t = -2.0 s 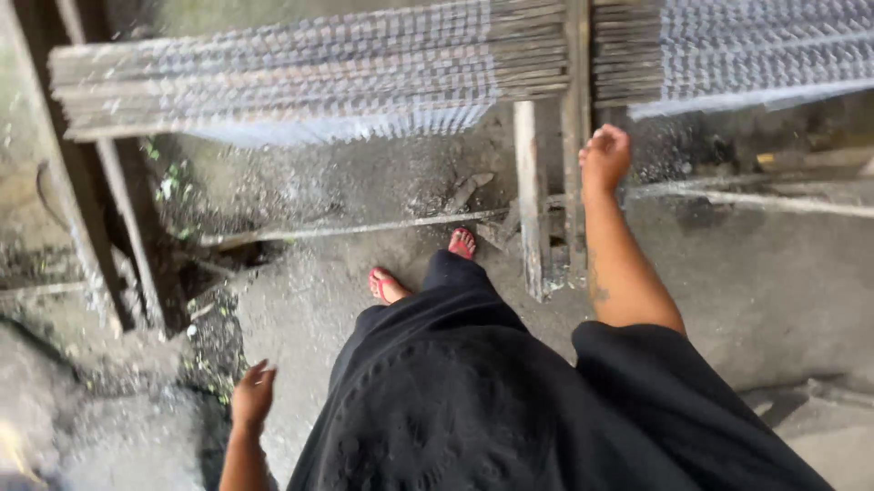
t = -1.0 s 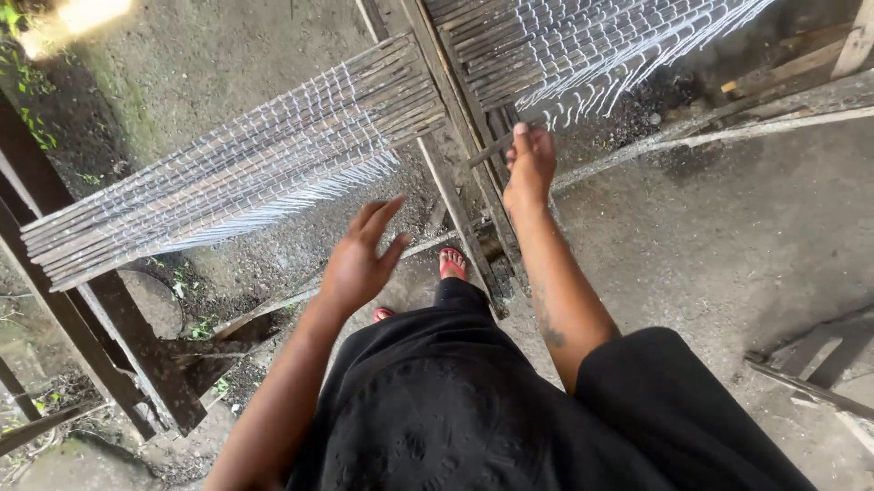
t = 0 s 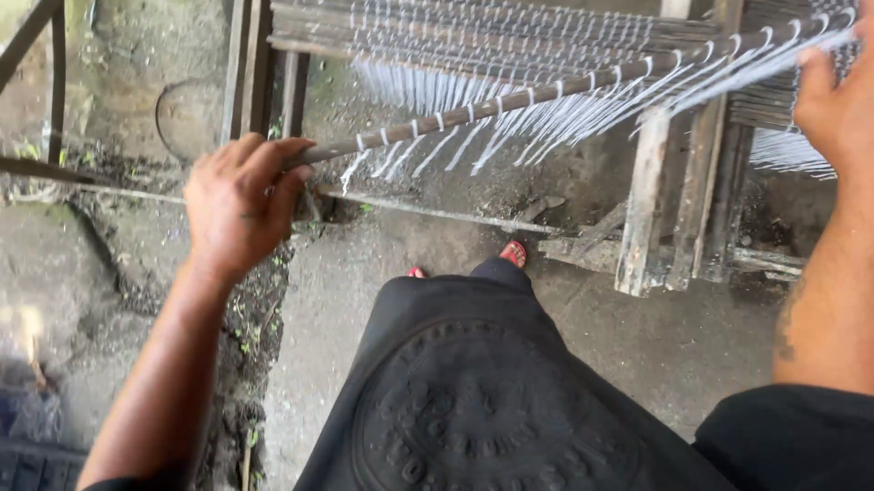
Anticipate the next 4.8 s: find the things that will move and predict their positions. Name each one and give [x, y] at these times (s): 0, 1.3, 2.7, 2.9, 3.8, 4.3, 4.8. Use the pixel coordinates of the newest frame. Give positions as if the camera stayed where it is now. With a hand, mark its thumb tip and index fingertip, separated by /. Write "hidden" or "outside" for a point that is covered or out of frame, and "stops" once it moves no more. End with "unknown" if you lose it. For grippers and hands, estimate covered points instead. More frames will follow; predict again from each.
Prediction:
wooden rod with white strings: [587, 82] [476, 142] [488, 155] [491, 156] [469, 174] [478, 176] [478, 176]
wooden rod with white strings: hidden [472, 79] [460, 101] [461, 104] [460, 104] [461, 100] [453, 121]
left hand: [305, 163]/[304, 148] [300, 126]/[299, 112] [302, 73]/[303, 66] [299, 77]/[304, 68] [303, 130]/[312, 107] [272, 88]/[306, 63] [293, 115]/[314, 86]
right hand: [813, 50]/[859, 7] [526, 142]/[525, 130] [500, 117]/[504, 104] [497, 123]/[502, 105] [492, 158]/[501, 139] [469, 114]/[479, 84] [479, 141]/[486, 116]

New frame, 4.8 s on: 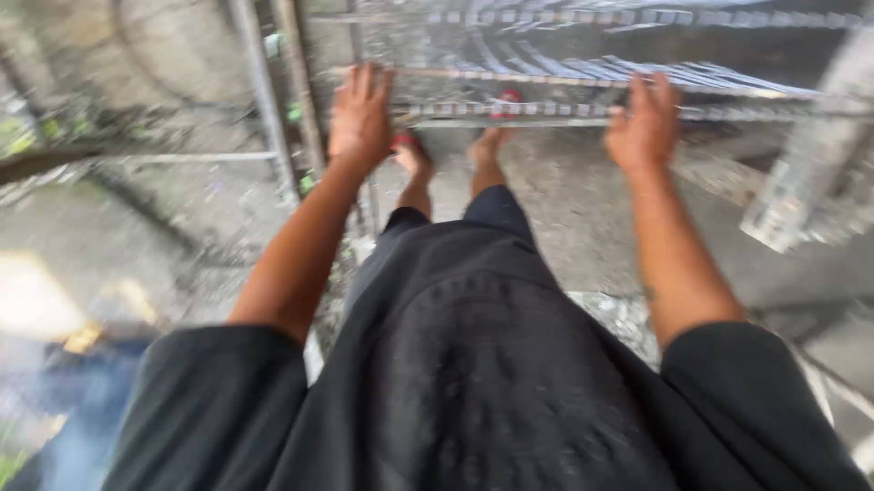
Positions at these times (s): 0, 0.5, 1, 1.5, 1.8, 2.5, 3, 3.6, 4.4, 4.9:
left hand: [374, 123]/[387, 70] [369, 128]/[381, 87] [366, 139]/[384, 83] [367, 140]/[386, 83] [367, 141]/[385, 82] [392, 131]/[409, 84] [386, 128]/[403, 78] [385, 143]/[390, 87] stops
right hand: [620, 112]/[634, 76] [517, 129]/[518, 105] [434, 112]/[439, 72] [429, 115]/[426, 72] [469, 100]/[483, 72] [469, 104]/[472, 69] [492, 97]/[511, 63] [499, 112]/[498, 79] [500, 106]/[505, 69] [556, 104]/[585, 78]

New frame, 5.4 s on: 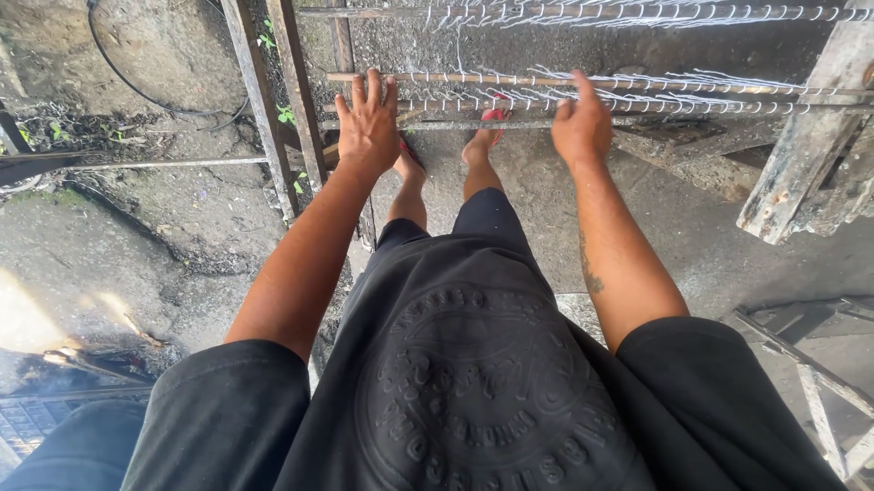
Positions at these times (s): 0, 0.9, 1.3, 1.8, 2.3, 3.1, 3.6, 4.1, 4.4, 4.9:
wooden rod with white strings: [587, 83] [596, 83] [602, 83] [611, 84] stops
right hand: [566, 104]/[578, 72] [560, 104]/[565, 69] [583, 105]/[595, 63] [603, 99]/[609, 62] [560, 106]/[562, 66] [627, 103]/[645, 69] [632, 107]/[642, 72] [615, 109]/[619, 73] [645, 112]/[652, 79] [663, 107]/[670, 73]

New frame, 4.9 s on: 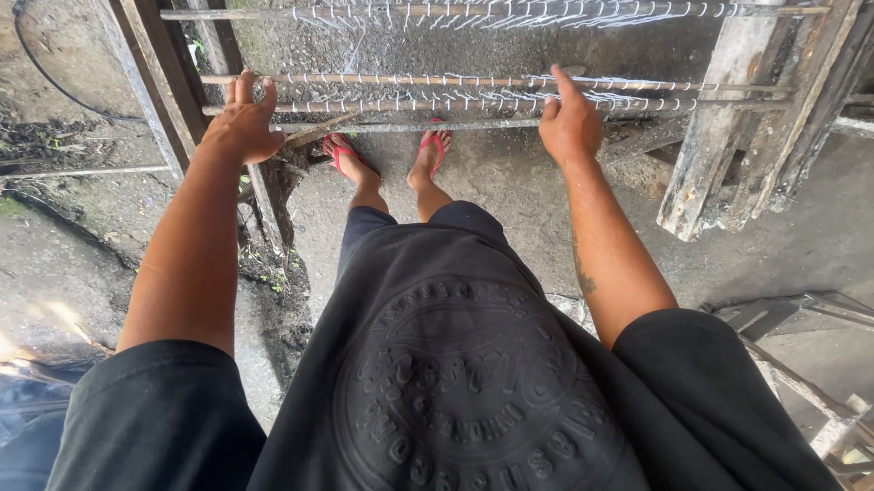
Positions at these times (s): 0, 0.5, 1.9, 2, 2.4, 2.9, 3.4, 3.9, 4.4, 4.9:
wooden rod with white strings: [496, 80] [495, 81] [490, 81] [491, 80] [480, 81] [478, 81] [478, 82] [473, 83] stops
right hand: [554, 100]/[558, 66] [576, 96]/[601, 63] [566, 105]/[564, 71] [572, 102]/[575, 68] [594, 107]/[600, 75] [616, 103]/[624, 68] [650, 104]/[675, 74] [645, 112]/[649, 78] [630, 107]/[634, 69] [681, 109]/[707, 68]

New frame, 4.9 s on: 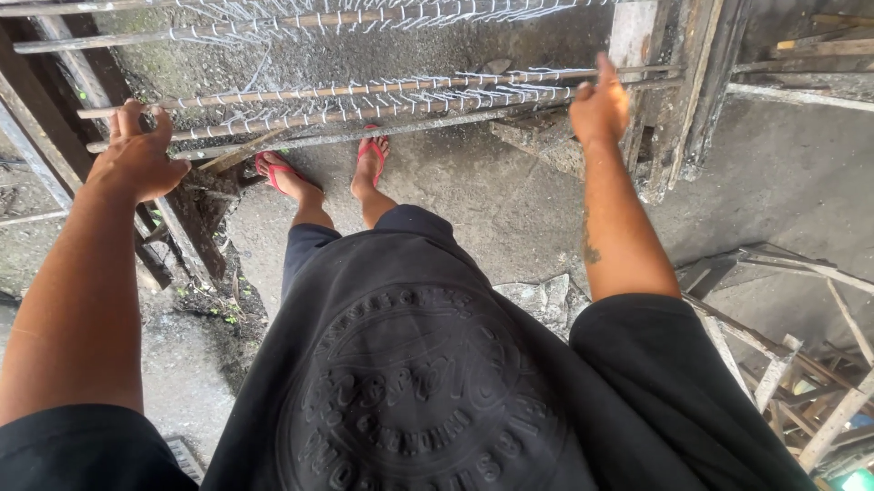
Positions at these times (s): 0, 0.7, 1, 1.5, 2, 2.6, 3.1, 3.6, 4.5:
wooden rod with white strings: [381, 87] [379, 89] [380, 88] [377, 88] [375, 86] [413, 100] [359, 154] stops
wooden rod with white strings: [361, 16] [361, 16] [361, 16] [361, 16] [361, 16] [361, 16] [355, 10] [357, 39] [377, 56]
left hand: [181, 170]/[167, 109] [182, 171]/[167, 110] [180, 170]/[168, 110] [181, 170]/[167, 109] [181, 169]/[163, 107] [184, 168]/[174, 133] [123, 102]/[105, 40] [128, 126]/[115, 67] [156, 171]/[155, 155]
right hand: [589, 93]/[606, 52] [607, 96]/[614, 50] [614, 97]/[622, 52] [603, 106]/[591, 61] [579, 109]/[564, 64] [536, 98]/[534, 67] [454, 64]/[457, 6] [441, 74]/[449, 29] [456, 141]/[456, 107]

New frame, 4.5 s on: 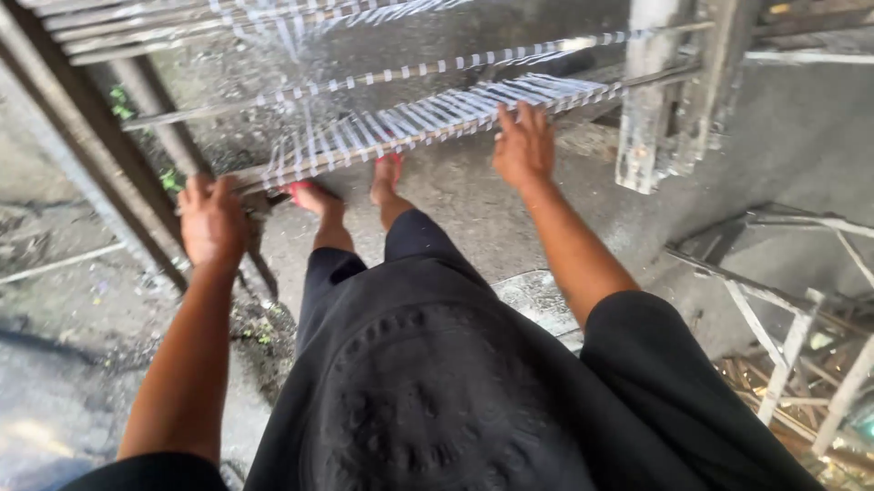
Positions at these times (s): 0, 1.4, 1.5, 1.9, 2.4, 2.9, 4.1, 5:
wooden rod with white strings: [423, 70] [364, 79] [365, 77] [359, 74] [372, 72] [379, 72] [393, 72] [404, 71]
left hand: [232, 200]/[232, 185] [197, 113]/[200, 111] [194, 113]/[199, 112] [195, 105]/[199, 107] [193, 103]/[200, 110] [192, 106]/[202, 108] [197, 101]/[200, 116] [193, 106]/[202, 118]
right hand: [503, 140]/[500, 108] [264, 111]/[268, 133] [264, 108]/[274, 137] [274, 111]/[294, 98] [286, 104]/[287, 121] [291, 97]/[289, 115] [326, 91]/[333, 122] [367, 94]/[355, 100]

